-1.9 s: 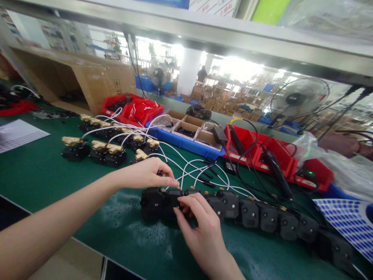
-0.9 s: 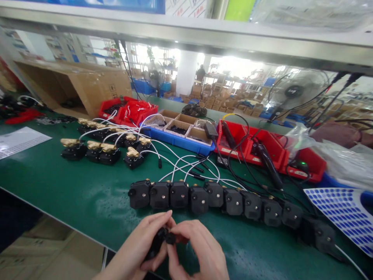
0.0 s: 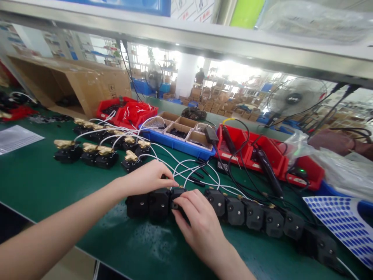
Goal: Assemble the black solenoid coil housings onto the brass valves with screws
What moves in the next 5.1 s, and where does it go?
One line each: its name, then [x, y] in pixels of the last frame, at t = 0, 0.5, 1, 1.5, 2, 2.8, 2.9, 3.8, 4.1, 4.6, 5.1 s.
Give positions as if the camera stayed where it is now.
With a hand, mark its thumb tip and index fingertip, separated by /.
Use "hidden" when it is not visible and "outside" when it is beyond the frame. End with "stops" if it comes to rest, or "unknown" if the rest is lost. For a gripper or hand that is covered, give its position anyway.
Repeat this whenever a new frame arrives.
left hand: [179, 185]/[171, 191] [179, 189]/[176, 194] [182, 191]/[174, 196] [177, 206]/[171, 197] [176, 207]/[170, 195] [177, 206]/[175, 195] [177, 203]/[176, 195] [174, 205]/[172, 199] [172, 202]/[170, 200] stops
right hand: [178, 207]/[173, 207] [175, 202]/[170, 200] [177, 203]/[175, 204] [179, 202]/[175, 201] [177, 204]/[173, 203] [177, 201]/[174, 204] [177, 201]/[174, 202] [177, 204]/[173, 203] [178, 203]/[173, 206] [179, 202]/[175, 206] [179, 205]/[176, 197]

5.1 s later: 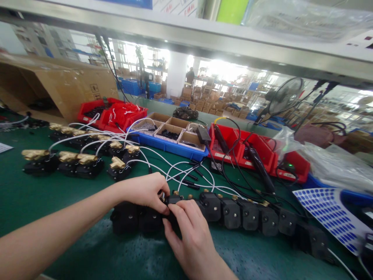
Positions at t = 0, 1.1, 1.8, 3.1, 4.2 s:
left hand: [167, 214]/[160, 209] [169, 163]/[157, 178] [179, 178]/[163, 187] [191, 215]/[182, 210] [191, 213]/[183, 209]
right hand: [172, 217]/[168, 208] [175, 179]/[178, 179] [183, 172]/[183, 168] [193, 219]/[190, 216] [193, 216]/[193, 221]

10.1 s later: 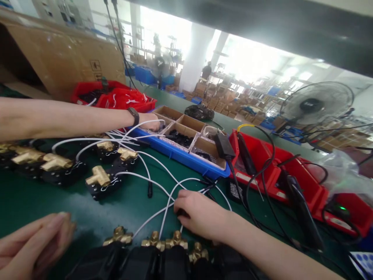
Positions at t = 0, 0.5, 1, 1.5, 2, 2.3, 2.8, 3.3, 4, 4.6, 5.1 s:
right hand: [182, 220]/[175, 221] outside outside outside outside outside outside outside unknown

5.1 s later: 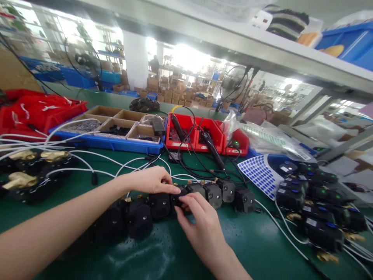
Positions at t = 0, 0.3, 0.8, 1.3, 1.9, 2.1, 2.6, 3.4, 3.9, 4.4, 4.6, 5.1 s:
handful of small black caps: hidden hidden hidden hidden [181, 213] [181, 223] hidden hidden hidden hidden hidden [202, 229]
small black cap: hidden hidden hidden hidden hidden [195, 216] [206, 236] [197, 196] hidden hidden hidden hidden
right hand: [181, 207]/[177, 205] [176, 202]/[172, 201] [178, 202]/[174, 202] [176, 202]/[173, 203] [189, 211]/[182, 206] [202, 218]/[197, 221] [209, 246]/[201, 238] [197, 197]/[194, 197] [197, 198]/[195, 201] [196, 198]/[195, 200] [200, 197]/[197, 197] [210, 236]/[202, 223]

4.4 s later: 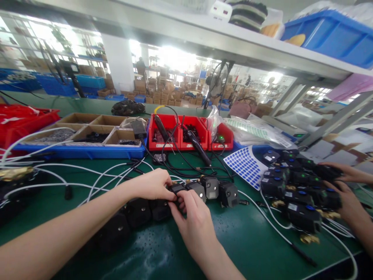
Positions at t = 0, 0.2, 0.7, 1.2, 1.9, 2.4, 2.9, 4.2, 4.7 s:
left hand: [174, 198]/[163, 196] [179, 195]/[165, 194] [195, 198]/[188, 227] [193, 187]/[180, 192] [196, 195]/[184, 191] [205, 180]/[193, 188] [224, 182]/[211, 214] [216, 182]/[202, 182] [212, 183]/[204, 183]
right hand: [175, 201]/[175, 203] [179, 199]/[176, 199] [181, 240]/[171, 229] [208, 221]/[204, 217] [196, 197]/[193, 194] [201, 197]/[199, 193] [192, 222]/[191, 222] [216, 187]/[211, 184] [214, 184]/[209, 183]

